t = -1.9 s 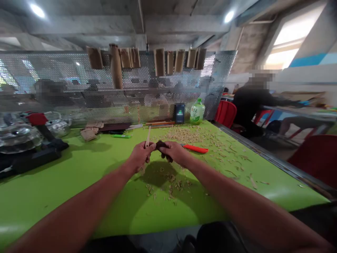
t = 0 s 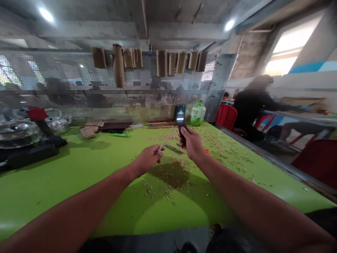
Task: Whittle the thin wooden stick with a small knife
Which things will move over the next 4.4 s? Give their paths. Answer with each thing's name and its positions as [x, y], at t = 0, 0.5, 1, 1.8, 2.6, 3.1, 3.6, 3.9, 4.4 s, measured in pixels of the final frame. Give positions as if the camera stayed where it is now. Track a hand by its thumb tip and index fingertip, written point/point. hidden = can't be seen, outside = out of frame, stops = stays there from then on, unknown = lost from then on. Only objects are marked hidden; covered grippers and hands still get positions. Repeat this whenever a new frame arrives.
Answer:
thin carved wooden stick: [161, 148] [161, 150] [153, 149] [158, 151] stops
dark folded sandpaper: [182, 131] [165, 141] [176, 134] [165, 144] [162, 144] [161, 145] [168, 138] [163, 143] [164, 143]
left hand: [163, 153]/[164, 151] [164, 155]/[163, 156] [160, 149]/[157, 152] [164, 152]/[161, 156] [165, 153]/[161, 157] [166, 153]/[161, 157] [166, 155]/[166, 151] [164, 154]/[163, 150] [164, 155]/[163, 151]
right hand: [180, 127]/[181, 134] [164, 141]/[162, 143] [175, 131]/[175, 136] [165, 142]/[169, 148] [164, 141]/[170, 147] [163, 142]/[167, 148] [166, 140]/[170, 147] [163, 142]/[166, 148] [163, 143]/[166, 149]

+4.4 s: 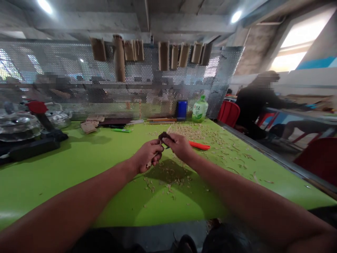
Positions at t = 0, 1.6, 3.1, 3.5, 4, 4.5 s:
thin carved wooden stick: [157, 148] [160, 139] hidden [158, 132] [160, 140] [161, 140]
dark folded sandpaper: [164, 138] [166, 140] [166, 140] [171, 133] [166, 137] [168, 135]
left hand: [165, 150]/[163, 146] [163, 147]/[167, 139] unknown
right hand: [164, 138]/[167, 144] [163, 142]/[170, 149] [164, 141]/[171, 147] [169, 135]/[173, 141] stops

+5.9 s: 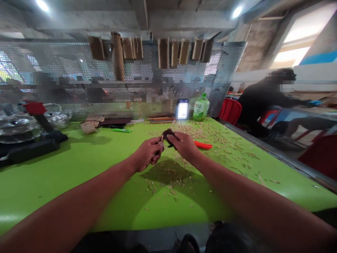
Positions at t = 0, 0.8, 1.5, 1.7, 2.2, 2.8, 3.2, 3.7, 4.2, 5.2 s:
dark folded sandpaper: [168, 135] [188, 124] [174, 132] [179, 126] [175, 128] [177, 128] [175, 131] [173, 134] [173, 132] [174, 130]
right hand: [167, 137]/[174, 145] [189, 119]/[188, 125] [174, 130]/[179, 138] [176, 129]/[181, 137] [172, 132]/[177, 139] [174, 129]/[178, 137] [173, 130]/[174, 133] [171, 133]/[176, 140] stops

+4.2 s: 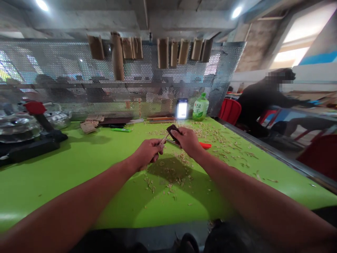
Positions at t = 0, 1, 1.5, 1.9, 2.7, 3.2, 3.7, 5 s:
dark folded sandpaper: [173, 131] [173, 130] [188, 125] [175, 129] [166, 138] [169, 135] [187, 124] [187, 125]
left hand: [166, 146]/[163, 151] [165, 147]/[163, 151] [163, 142]/[165, 146] [165, 144]/[166, 147] [165, 146]/[163, 151] [163, 146]/[164, 150] [161, 140]/[162, 144] [163, 142]/[165, 144]
right hand: [169, 134]/[174, 142] [169, 134]/[175, 141] [187, 120]/[188, 128] [175, 129]/[180, 137] [168, 135]/[174, 142] [168, 135]/[174, 143] [187, 121]/[188, 129] [186, 121]/[188, 129]

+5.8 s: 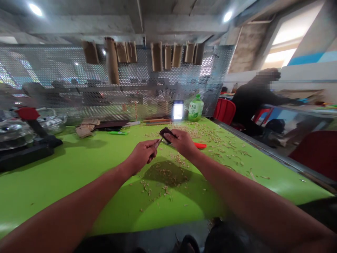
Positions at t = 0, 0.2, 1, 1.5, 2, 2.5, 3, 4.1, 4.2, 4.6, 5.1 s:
thin carved wooden stick: [158, 142] [159, 144] [160, 142] [157, 139] [157, 143] [157, 146] [157, 143] [159, 144] [160, 143] [155, 148] [157, 146]
dark folded sandpaper: [165, 134] [164, 136] [180, 126] [178, 129] [162, 138] [163, 138] [179, 126] [165, 134] [168, 131] [160, 141] [162, 138]
left hand: [160, 145]/[163, 143] [160, 145]/[163, 146] [161, 148]/[163, 147] [160, 144]/[163, 143] [162, 146]/[160, 151] [160, 149]/[161, 153] [160, 147]/[162, 148] [163, 146]/[161, 155] stops
right hand: [167, 134]/[173, 140] [166, 135]/[172, 142] [177, 126]/[180, 133] [177, 125]/[180, 133] [163, 137]/[171, 144] [164, 136]/[171, 142] [177, 126]/[181, 133] [165, 134]/[171, 141] [166, 134]/[172, 141] [162, 138]/[168, 145] [163, 138]/[169, 144]

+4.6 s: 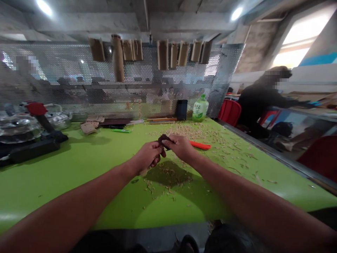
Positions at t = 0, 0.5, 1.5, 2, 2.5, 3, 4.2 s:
thin carved wooden stick: [158, 147] [160, 145] [155, 135] [148, 134] stops
dark folded sandpaper: [164, 140] [165, 137] [171, 138] [163, 141] stops
left hand: [166, 146]/[164, 154] [166, 146]/[164, 154] [163, 139]/[162, 134] [157, 135]/[156, 138] [158, 135]/[156, 138] [159, 139]/[154, 137] [159, 141]/[157, 138]
right hand: [166, 137]/[171, 144] [167, 137]/[172, 144] [169, 134]/[170, 141] [171, 130]/[166, 140] [161, 144]/[163, 147] [161, 143]/[164, 148] [168, 134]/[170, 137]

